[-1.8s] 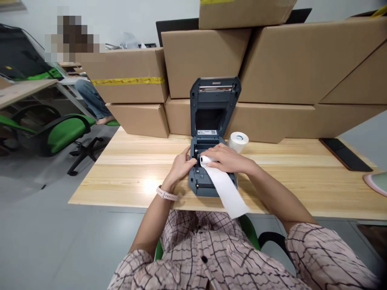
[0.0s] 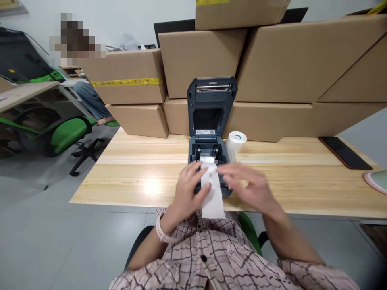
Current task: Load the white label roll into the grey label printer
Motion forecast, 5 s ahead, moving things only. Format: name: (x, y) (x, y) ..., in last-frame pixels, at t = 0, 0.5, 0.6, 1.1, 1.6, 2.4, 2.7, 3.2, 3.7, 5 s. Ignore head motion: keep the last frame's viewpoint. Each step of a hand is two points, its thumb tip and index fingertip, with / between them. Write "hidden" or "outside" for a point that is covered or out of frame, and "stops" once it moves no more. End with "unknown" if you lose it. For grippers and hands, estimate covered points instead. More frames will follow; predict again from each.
grey label printer with hinged lid: (209, 143) (209, 142) (209, 142) (210, 161) (211, 160) (211, 160) (213, 158) (210, 142) stops
small white paper roll: (207, 160) (207, 160) (207, 160) (207, 160) (207, 160) (207, 160) (207, 160) (207, 160) (206, 160) (240, 160)
left hand: (208, 184)/(209, 166) (205, 209)/(216, 196) (201, 206)/(215, 196) (192, 196)/(193, 172) (201, 179)/(198, 161) (215, 202)/(209, 216) (174, 171)/(182, 184) (203, 157)/(193, 137) (196, 161)/(192, 137) (196, 160)/(193, 137)
right hand: (222, 176)/(212, 171) (237, 68)/(225, 64) (232, 68)/(217, 73) (221, 177)/(209, 169) (223, 177)/(212, 167) (211, 184)/(211, 171) (232, 189)/(233, 153) (223, 110)/(220, 91) (208, 160)/(200, 160) (232, 151)/(229, 137)

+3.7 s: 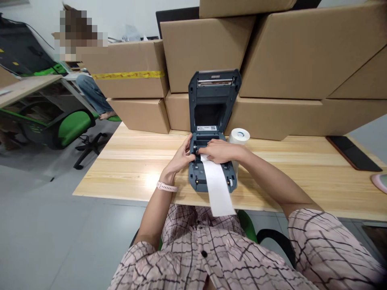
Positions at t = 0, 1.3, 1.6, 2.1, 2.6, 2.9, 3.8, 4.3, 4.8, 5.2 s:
grey label printer with hinged lid: (212, 139) (212, 139) (212, 139) (212, 139) (212, 139) (212, 139) (213, 142) (213, 142) (211, 158) (211, 159)
large white label roll: (239, 139) (237, 139) (228, 142) (210, 148) (208, 151) stops
small white paper roll: (207, 157) (242, 158) stops
left hand: (197, 158)/(194, 133) (197, 157)/(195, 133) (197, 157)/(194, 133) (196, 158)/(193, 133) (197, 157)/(193, 134) (198, 156)/(194, 134) (225, 191)/(223, 167) (233, 202)/(225, 171) (196, 170)/(180, 148) (201, 167)/(189, 149)
right hand: (209, 157)/(201, 157) (234, 148)/(232, 134) unknown

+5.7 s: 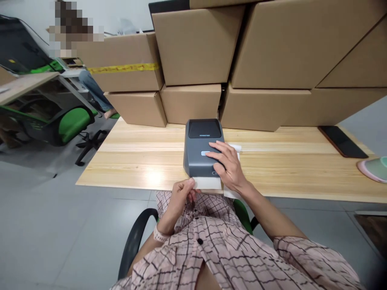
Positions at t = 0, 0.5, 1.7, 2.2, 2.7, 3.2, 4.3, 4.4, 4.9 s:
grey label printer with hinged lid: (204, 148) (205, 149) (205, 128) stops
large white label roll: (203, 142) (203, 142) (203, 142) (202, 142) (249, 121) (228, 129) stops
small white paper roll: (236, 148) (236, 148) (236, 148) (236, 148) (236, 148) (236, 148) (202, 149) stops
left hand: (194, 179)/(197, 194) (180, 175)/(185, 174) (193, 148)/(189, 128) (189, 148)/(191, 136) stops
right hand: (215, 161)/(205, 156) (219, 167)/(219, 150) (214, 85)/(226, 61) (201, 151)/(187, 129) (247, 131)/(244, 90) (226, 132)/(233, 114) (202, 150)/(195, 147) (203, 151)/(196, 148) (201, 154)/(194, 151)

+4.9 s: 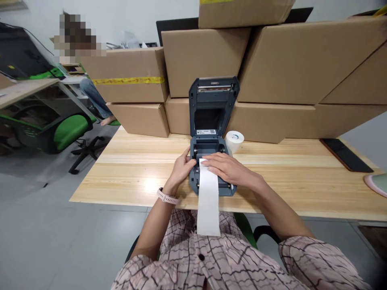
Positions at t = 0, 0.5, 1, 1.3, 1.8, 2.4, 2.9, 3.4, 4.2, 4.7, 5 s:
grey label printer with hinged lid: (212, 143) (212, 143) (212, 143) (212, 143) (212, 143) (211, 142) (210, 162) (211, 164) (216, 160) (212, 143) (212, 142)
left hand: (195, 161)/(195, 147) (197, 161)/(194, 147) (200, 159)/(195, 146) (201, 159)/(195, 146) (202, 158)/(195, 146) (198, 200)/(203, 211) (203, 171)/(186, 153) (192, 187)/(190, 186) (179, 159)/(179, 158) (204, 158)/(194, 137) (203, 159)/(195, 138)
right hand: (208, 168)/(200, 165) (218, 222)/(202, 189) (219, 201)/(206, 188) (216, 203)/(205, 189) (217, 210)/(205, 193) (243, 69)/(222, 76) (227, 182)/(213, 172) (227, 181)/(214, 171) (239, 181)/(250, 145) (226, 117)/(224, 100) (210, 156)/(205, 157)

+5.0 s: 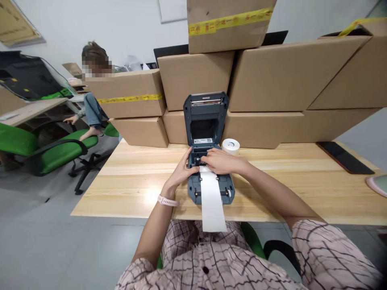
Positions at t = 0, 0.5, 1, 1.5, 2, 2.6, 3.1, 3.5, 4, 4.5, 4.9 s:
grey label printer with hinged lid: (208, 150) (208, 150) (208, 150) (208, 150) (208, 150) (208, 150) (208, 150) (208, 150) (208, 150) (208, 161) (209, 170)
large white label roll: (230, 147) (230, 147) (230, 147) (230, 150) (225, 147) (205, 164) (206, 164) (206, 164) (206, 164) (206, 164) hidden
small white paper roll: (206, 169) (209, 169) (263, 160) stops
left hand: (201, 167)/(193, 147) (196, 171)/(193, 147) (195, 171)/(195, 148) (195, 171)/(193, 147) (194, 171)/(191, 146) (195, 171)/(189, 146) (195, 170)/(192, 147) (204, 173)/(193, 148) (204, 180)/(190, 154) (208, 197)/(182, 172) (196, 183)/(178, 164)
right hand: (208, 165)/(203, 165) (213, 176)/(199, 169) (258, 166)/(258, 159) (234, 157)/(227, 140) (230, 160)/(216, 145) (204, 173)/(196, 158) (214, 196)/(205, 190) (203, 211)/(200, 189) (227, 193)/(214, 172) unknown

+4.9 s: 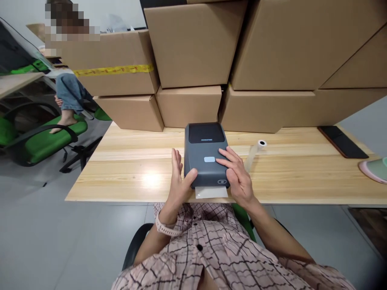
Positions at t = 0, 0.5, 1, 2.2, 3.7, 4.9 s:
grey label printer with hinged lid: (206, 155) (206, 155) (206, 156) (208, 156) (207, 136) (207, 136)
large white label roll: hidden hidden hidden hidden (203, 148) (235, 138)
left hand: (193, 169)/(173, 149) (196, 170)/(183, 151) (201, 190)/(199, 204) (191, 183)/(182, 162) (190, 155)/(188, 139) (190, 156)/(191, 140)
right hand: (228, 171)/(214, 162) (229, 176)/(214, 161) (229, 175)/(215, 164) (228, 180)/(233, 158) (198, 154)/(187, 127) (251, 143)/(246, 119)

